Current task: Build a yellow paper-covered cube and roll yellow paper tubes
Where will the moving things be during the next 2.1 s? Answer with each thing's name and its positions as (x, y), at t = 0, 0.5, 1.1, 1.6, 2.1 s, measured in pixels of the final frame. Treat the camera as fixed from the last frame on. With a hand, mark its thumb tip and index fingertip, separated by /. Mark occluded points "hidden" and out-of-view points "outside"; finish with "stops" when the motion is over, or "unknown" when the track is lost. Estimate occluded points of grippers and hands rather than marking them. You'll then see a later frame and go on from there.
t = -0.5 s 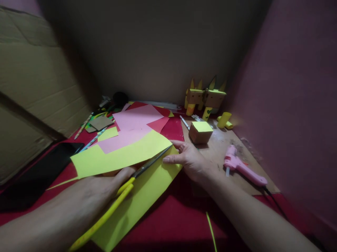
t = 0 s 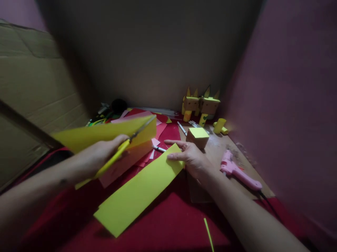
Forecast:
yellow-handled scissors: (137, 176) (146, 160) (143, 147) hidden hidden
large yellow paper sheet: (113, 150) (105, 133) stops
folded yellow paper strip: (141, 190) (146, 184) (158, 164) (179, 144) (179, 144)
right hand: (165, 158)/(164, 142) (168, 153)/(171, 146) (165, 151)/(164, 144) (180, 140)/(181, 137) (187, 136)/(189, 135)

